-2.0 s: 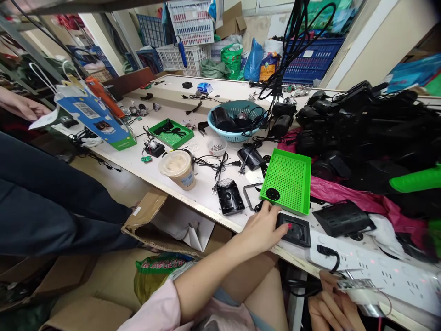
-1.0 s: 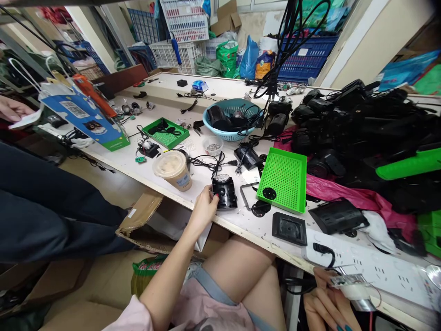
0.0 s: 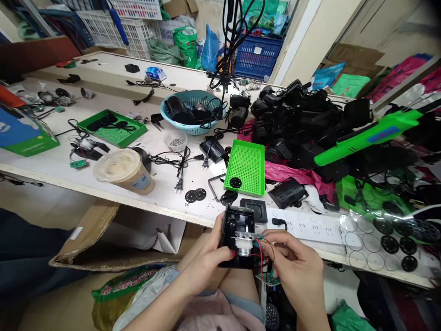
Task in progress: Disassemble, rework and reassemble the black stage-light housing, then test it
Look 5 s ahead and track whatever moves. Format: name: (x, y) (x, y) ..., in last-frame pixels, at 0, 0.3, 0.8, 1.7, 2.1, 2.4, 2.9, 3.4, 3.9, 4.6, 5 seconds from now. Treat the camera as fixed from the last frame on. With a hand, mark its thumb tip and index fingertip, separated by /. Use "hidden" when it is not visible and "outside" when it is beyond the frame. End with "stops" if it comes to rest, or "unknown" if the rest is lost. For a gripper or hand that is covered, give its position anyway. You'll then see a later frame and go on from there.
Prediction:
black stage-light housing half: (224, 221) (240, 237) (238, 235) (241, 235) (241, 234) (242, 234) (240, 234) (243, 232) (244, 233) (242, 236) (234, 233)
LED motor module with wired circuit board: (244, 243) (240, 240) (238, 239) (245, 239) (243, 237) (245, 237) (242, 238) (246, 242) (246, 242) (243, 240) (235, 234)
right hand: (262, 240)/(263, 243) (258, 238)/(256, 243) (256, 237)/(254, 244) (264, 242)/(261, 249) (262, 239)/(259, 248) (267, 241)/(262, 251) (264, 242)/(258, 251) (274, 250)/(263, 255) (273, 250)/(262, 253) (269, 252)/(256, 254) (261, 245)/(262, 226)

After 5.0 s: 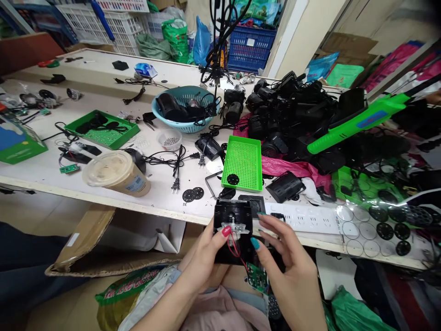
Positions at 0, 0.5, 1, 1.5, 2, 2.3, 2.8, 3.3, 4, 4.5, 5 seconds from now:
LED motor module with wired circuit board: (234, 232) (232, 238) (234, 239) (236, 240) (236, 235) (241, 238) stops
left hand: (230, 227)/(234, 213) (226, 233)/(233, 222) (229, 235)/(232, 224) (235, 238)/(237, 225) (205, 226)/(225, 214) (211, 227)/(224, 212) (211, 232)/(230, 221) unknown
right hand: (260, 241)/(260, 223) (254, 244)/(249, 219) (259, 246)/(252, 222) (257, 246)/(253, 221) (263, 255)/(273, 215) (237, 245)/(260, 207) (237, 248)/(258, 213) (242, 248)/(255, 214) (248, 246)/(256, 219) (246, 248)/(254, 216) (260, 251)/(258, 220)

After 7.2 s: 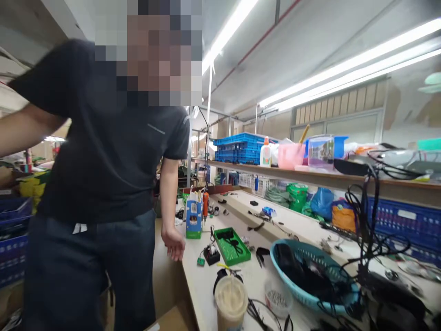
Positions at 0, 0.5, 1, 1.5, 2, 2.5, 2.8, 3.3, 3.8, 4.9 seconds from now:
left hand: (199, 234)/(205, 233) (202, 227)/(204, 210) outside outside outside outside outside unknown

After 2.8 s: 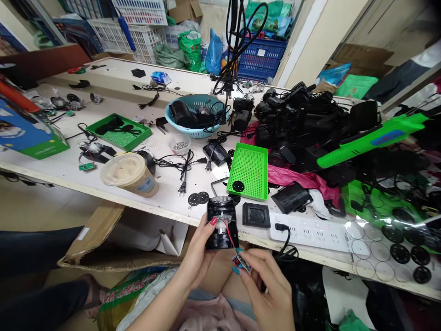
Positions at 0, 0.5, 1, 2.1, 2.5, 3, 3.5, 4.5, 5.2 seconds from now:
black stage-light housing half: (222, 222) (230, 235) (230, 231) (229, 228) (219, 217) (233, 223) (235, 221) (234, 225) (238, 228)
LED motor module with wired circuit board: (222, 224) (230, 238) (230, 234) (230, 232) (219, 219) (233, 226) (235, 225) (235, 229) (238, 232)
left hand: (216, 219)/(220, 210) (225, 248)/(228, 213) (218, 232)/(225, 210) (228, 252)/(226, 211) (220, 231)/(219, 209) (238, 240)/(227, 209) (243, 234)/(225, 206) (246, 238)/(237, 224) (247, 244)/(230, 213)
right hand: (244, 267)/(236, 256) (241, 265)/(229, 263) (251, 255)/(231, 252) (238, 251)/(232, 249) (252, 270)/(246, 259) (255, 254)/(243, 235) (256, 256)/(244, 248) (262, 261)/(254, 247) (235, 241)/(242, 245)

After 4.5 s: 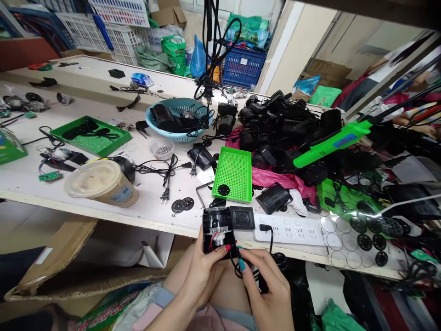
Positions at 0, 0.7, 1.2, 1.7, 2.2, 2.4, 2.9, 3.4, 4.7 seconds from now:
left hand: (231, 244)/(221, 230) (232, 250)/(215, 219) (233, 249)/(214, 220) (232, 252)/(222, 219) (223, 238)/(214, 216) (224, 241)/(217, 219) (208, 235)/(214, 229) (220, 243)/(221, 222) (220, 242)/(219, 219)
right hand: (247, 266)/(238, 253) (219, 248)/(227, 251) (226, 251)/(216, 236) (232, 244)/(230, 244) (235, 247)/(231, 245) (227, 254)/(217, 250) (225, 251)/(213, 248) (227, 248)/(223, 245) (229, 246)/(219, 243)

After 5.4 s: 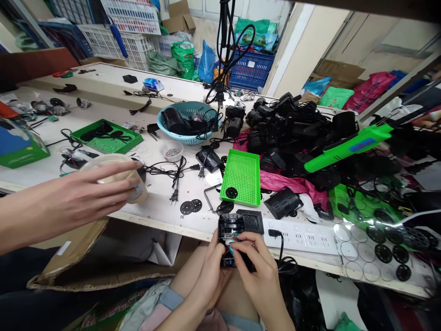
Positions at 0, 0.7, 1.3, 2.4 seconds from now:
left hand: (230, 244)/(227, 225) (227, 247)/(220, 224) (227, 251)/(218, 220) (238, 261)/(227, 219)
right hand: (239, 251)/(231, 248) (244, 246)/(241, 250) (245, 250)/(241, 256) (280, 229)/(278, 225)

